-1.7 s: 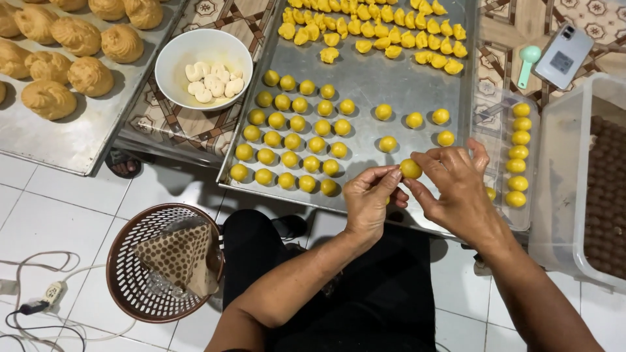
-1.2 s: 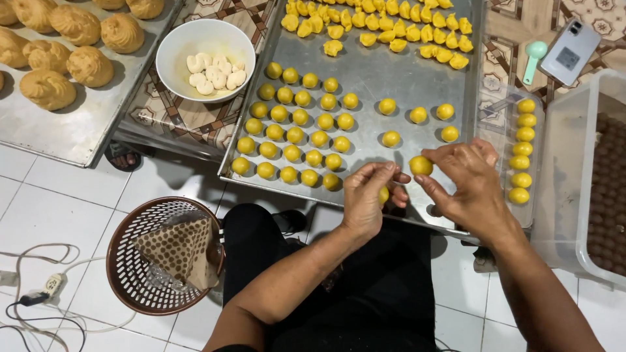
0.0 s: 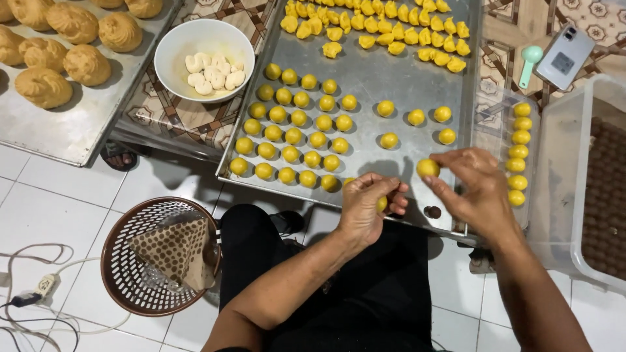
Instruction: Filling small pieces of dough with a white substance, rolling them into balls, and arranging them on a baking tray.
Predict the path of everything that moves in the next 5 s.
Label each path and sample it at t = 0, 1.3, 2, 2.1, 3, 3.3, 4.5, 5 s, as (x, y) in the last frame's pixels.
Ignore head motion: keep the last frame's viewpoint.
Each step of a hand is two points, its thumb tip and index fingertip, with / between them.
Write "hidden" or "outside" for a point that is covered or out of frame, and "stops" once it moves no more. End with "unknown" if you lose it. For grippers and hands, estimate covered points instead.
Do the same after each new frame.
yellow dough ball: (427, 169) (418, 150) stops
yellow dough ball: (381, 203) (306, 258) stops
yellow dough ball: (515, 198) (520, 194) (454, 181) (407, 179) (380, 168) stops
yellow dough ball: (486, 196) (486, 196) (486, 196) (486, 196) (486, 196) (486, 196) (411, 180) (409, 179)
left hand: (395, 179)/(389, 186) (308, 246)/(310, 248) stops
right hand: (426, 179)/(431, 159) (510, 189)/(531, 197) (448, 185)/(455, 171) (405, 185)/(409, 165) (423, 208)/(419, 177) (521, 168)/(526, 142) (408, 188)/(410, 169) (504, 173)/(524, 179)

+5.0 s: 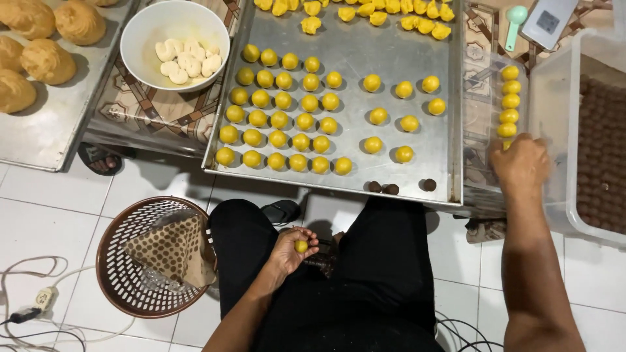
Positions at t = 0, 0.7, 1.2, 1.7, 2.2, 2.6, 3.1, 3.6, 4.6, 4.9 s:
yellow dough ball: (508, 145) (453, 127) (432, 129) stops
yellow dough ball: (507, 130) (507, 130) (511, 122) (508, 129) (431, 156) stops
yellow dough ball: (509, 116) (509, 116) (509, 116) (509, 116) (509, 116) (510, 117) (508, 106) (431, 55) (424, 59) (424, 59)
yellow dough ball: (511, 102) (511, 102) (511, 102) (511, 102) (511, 102) (511, 102) (511, 102) (511, 102) (469, 62) (401, 58)
right hand: (498, 141)/(519, 145) (451, 133)/(456, 114) (501, 115)/(517, 111) (499, 129)/(515, 127) (431, 157)/(443, 143) (498, 117)/(521, 126) (500, 110)/(515, 117) (425, 65)/(440, 66) (462, 72)/(470, 61) (402, 69)/(403, 57)

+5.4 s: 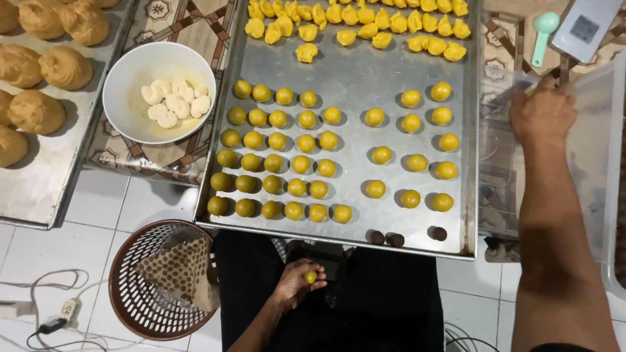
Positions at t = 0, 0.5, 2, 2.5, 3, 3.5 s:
yellow dough ball: (310, 277) (305, 278) (304, 280) (288, 281) (327, 249) (331, 239)
yellow dough ball: (533, 115) (524, 119) (365, 101) stops
yellow dough ball: (539, 97) (536, 101) (385, 107) (397, 107) stops
clear plastic lid: (509, 156) (509, 156) (509, 156) (509, 156) (509, 156) (518, 145)
left hand: (314, 265)/(317, 266) (310, 266)/(311, 266) (306, 268)/(312, 265) (292, 269)/(297, 263) (334, 223)/(335, 229) (334, 213)/(337, 222)
right hand: (521, 91)/(551, 82) (526, 102)/(537, 91) (398, 105)/(392, 81) (461, 212)/(465, 194) (501, 208)/(498, 219) (510, 203)/(508, 213)

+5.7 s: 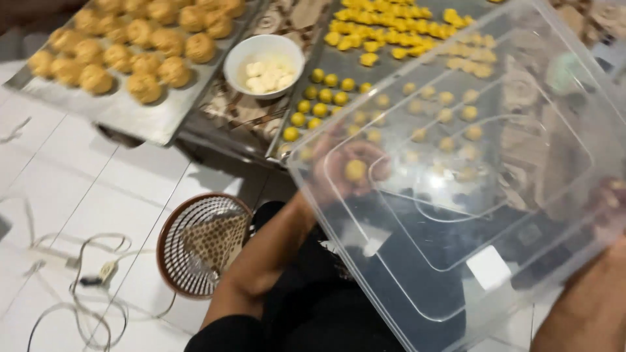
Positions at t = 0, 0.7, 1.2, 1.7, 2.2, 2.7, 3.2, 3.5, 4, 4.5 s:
yellow dough ball: (355, 170) (357, 195) (369, 211) (445, 253) (512, 221) (402, 263) (326, 218) (331, 202) (325, 201) (332, 206)
clear plastic lid: (469, 181) (471, 211) (481, 197) (568, 202) (561, 173) (544, 176) (544, 176) (544, 176) (544, 176) hidden
plastic tub of brown balls: (624, 188) (624, 188) outside outside outside (622, 168) (573, 176) stops
metal baking tray of yellow dough: (396, 93) (396, 93) (396, 93) (396, 93) (396, 93) (396, 93) (396, 93) (403, 116) (406, 97) (407, 101)
left hand: (357, 155)/(378, 148) (343, 180)/(392, 183) (367, 212)/(404, 199) (473, 244)/(482, 230) (533, 220)/(529, 216) (427, 259)/(427, 262) (336, 196)/(342, 199) (337, 178)/(342, 187) (332, 182)/(338, 187) (337, 187)/(342, 193)
right hand: (623, 187)/(618, 185) outside outside outside/(605, 294) outside outside (601, 266)/(615, 271) (495, 226)/(497, 224) (480, 216)/(482, 217) (481, 229)/(480, 224)

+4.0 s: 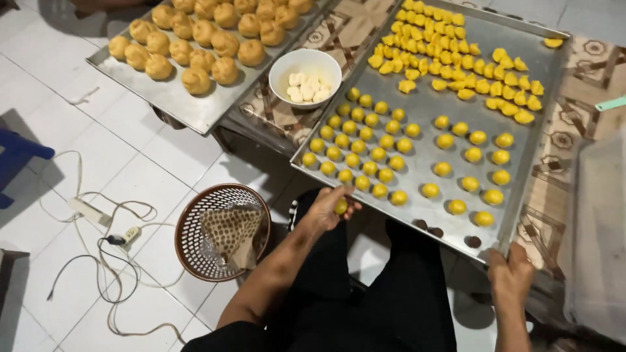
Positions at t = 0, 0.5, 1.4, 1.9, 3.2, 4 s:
yellow dough ball: (340, 206) (346, 213) (337, 215) (346, 225) (383, 215) (381, 199)
metal baking tray of yellow dough: (440, 122) (439, 126) (439, 142) (454, 141) (435, 118) (435, 118)
left hand: (351, 190)/(355, 196) (355, 196)/(359, 203) (346, 198)/(347, 203) (360, 204)/(363, 218) (367, 171)/(408, 164) (363, 157)/(403, 149)
right hand: (494, 256)/(495, 257) (492, 268)/(492, 264) (473, 260)/(480, 255) (492, 283)/(492, 279) (373, 233)/(375, 195) (388, 210)/(389, 171)

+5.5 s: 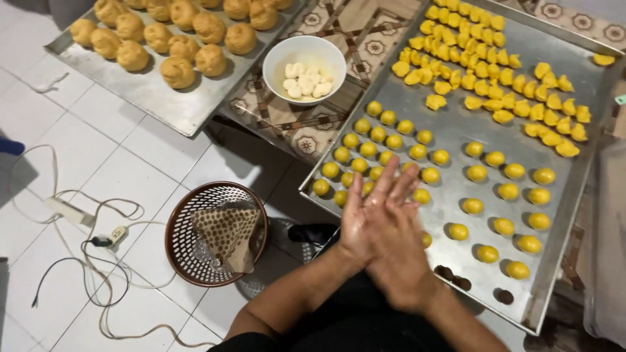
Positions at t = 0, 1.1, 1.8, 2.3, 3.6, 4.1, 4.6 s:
yellow dough ball: hidden hidden (398, 223) (395, 240) (392, 232) (405, 224) (406, 228)
left hand: (362, 179)/(402, 162) (375, 179)/(420, 172) (375, 179)/(418, 166) (381, 186)/(424, 175) (372, 184)/(420, 171) (389, 173)/(431, 168) (391, 199)/(415, 199)
right hand: (367, 261)/(362, 224) (383, 229)/(396, 178) (380, 237)/(376, 207) (373, 271)/(370, 229) (364, 267)/(362, 223) (446, 245)/(444, 188) (420, 217)/(425, 173)

